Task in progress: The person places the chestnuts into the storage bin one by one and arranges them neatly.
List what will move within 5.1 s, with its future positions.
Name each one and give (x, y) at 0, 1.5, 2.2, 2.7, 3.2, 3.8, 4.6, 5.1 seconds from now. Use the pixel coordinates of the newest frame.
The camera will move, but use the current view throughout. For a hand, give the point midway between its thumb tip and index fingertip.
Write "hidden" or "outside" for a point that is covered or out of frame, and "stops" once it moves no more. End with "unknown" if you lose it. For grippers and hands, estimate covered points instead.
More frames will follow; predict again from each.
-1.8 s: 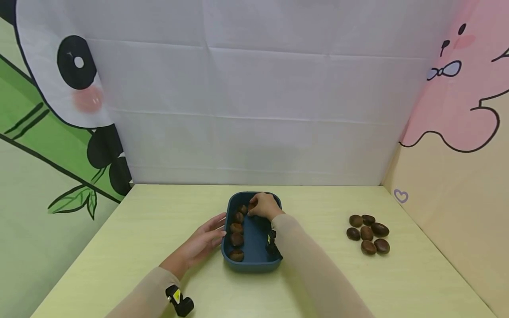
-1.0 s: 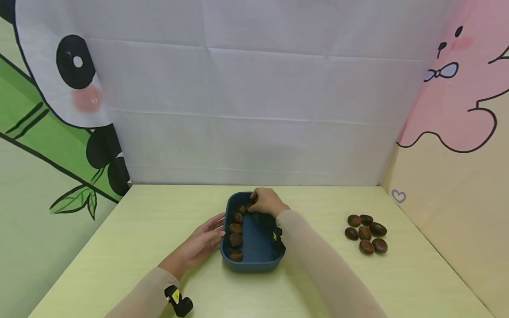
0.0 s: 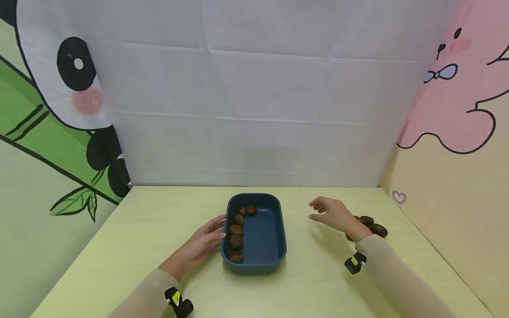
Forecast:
dark brown chestnut: hidden (351, 231) (322, 213) (283, 204) (255, 206) (250, 216) (249, 219) (249, 220)
right hand: (302, 210) (339, 231) (311, 214) (273, 207) (247, 207) (242, 216) stops

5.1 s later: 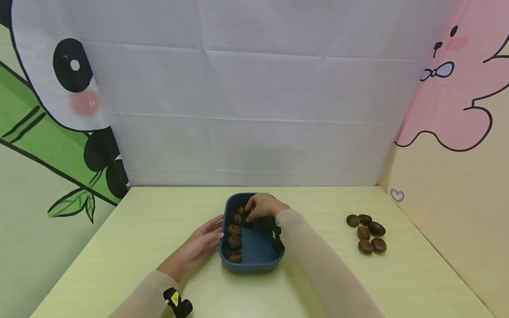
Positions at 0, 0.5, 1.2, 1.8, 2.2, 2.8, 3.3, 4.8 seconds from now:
brown chestnut: (365, 246) (365, 246) (365, 246) (365, 246) (364, 247) (356, 239) (322, 223) (247, 227)
right hand: (240, 215) (251, 205) (308, 219) (350, 241) (352, 247) (344, 239) (311, 223) (238, 229)

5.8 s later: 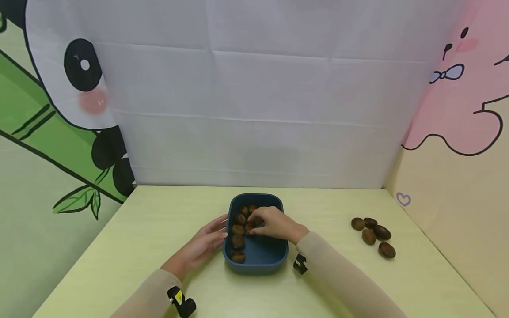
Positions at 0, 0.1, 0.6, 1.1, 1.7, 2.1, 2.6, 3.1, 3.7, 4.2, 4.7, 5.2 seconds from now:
round brown chestnut: (387, 250) (387, 250) (387, 250) (387, 250) (387, 250) (387, 249) (387, 246) (361, 232) (305, 218) (271, 225) (253, 238) (252, 240)
right hand: (243, 226) (244, 226) (275, 222) (331, 225) (374, 242) (375, 248) (376, 246) (350, 232) (296, 219) (260, 227) (245, 239) (244, 240)

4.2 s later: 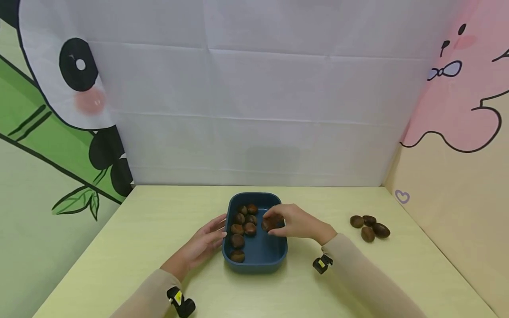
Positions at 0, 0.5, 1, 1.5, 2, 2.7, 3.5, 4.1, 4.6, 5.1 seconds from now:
round brown chestnut: (270, 223) (253, 236) (252, 239) stops
brown chestnut: (367, 234) (367, 234) (367, 234) (367, 234) (367, 234) (367, 234) (367, 234) (356, 230) (316, 219) (280, 224)
right hand: (259, 226) (245, 238) (244, 239) (243, 235) (269, 223) (341, 223) (355, 235) (344, 230) (307, 221) (270, 226)

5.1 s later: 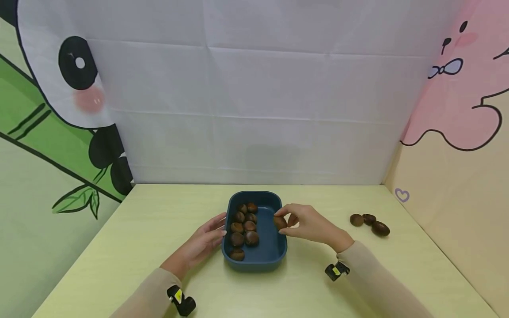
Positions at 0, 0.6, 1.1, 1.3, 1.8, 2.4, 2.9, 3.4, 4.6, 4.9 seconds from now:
brown chestnut: (280, 223) (252, 248) (250, 253) stops
large dark oval chestnut: (380, 229) (380, 229) (380, 229) (380, 229) (380, 229) (381, 230) (382, 231) (382, 231) (310, 204) (284, 203)
right hand: (271, 225) (244, 251) (245, 253) (245, 252) (253, 236) (317, 215) (366, 225) (369, 228) (299, 205) (273, 206)

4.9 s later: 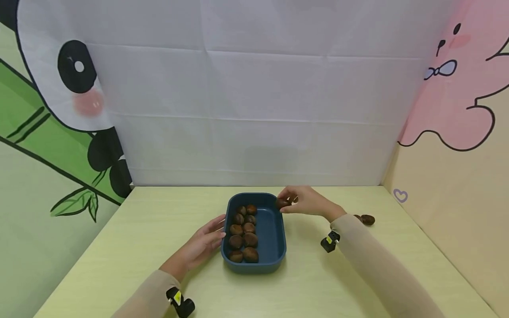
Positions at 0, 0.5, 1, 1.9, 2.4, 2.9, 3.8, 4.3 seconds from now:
large dark oval chestnut: (283, 203) (267, 216) (265, 222) stops
small dark chestnut: (367, 220) (367, 220) (367, 220) (367, 220) (367, 220) (367, 220) (372, 217) (364, 210)
right hand: (272, 206) (255, 218) (254, 223) (256, 217) (291, 205) (345, 207) (359, 217) (351, 208)

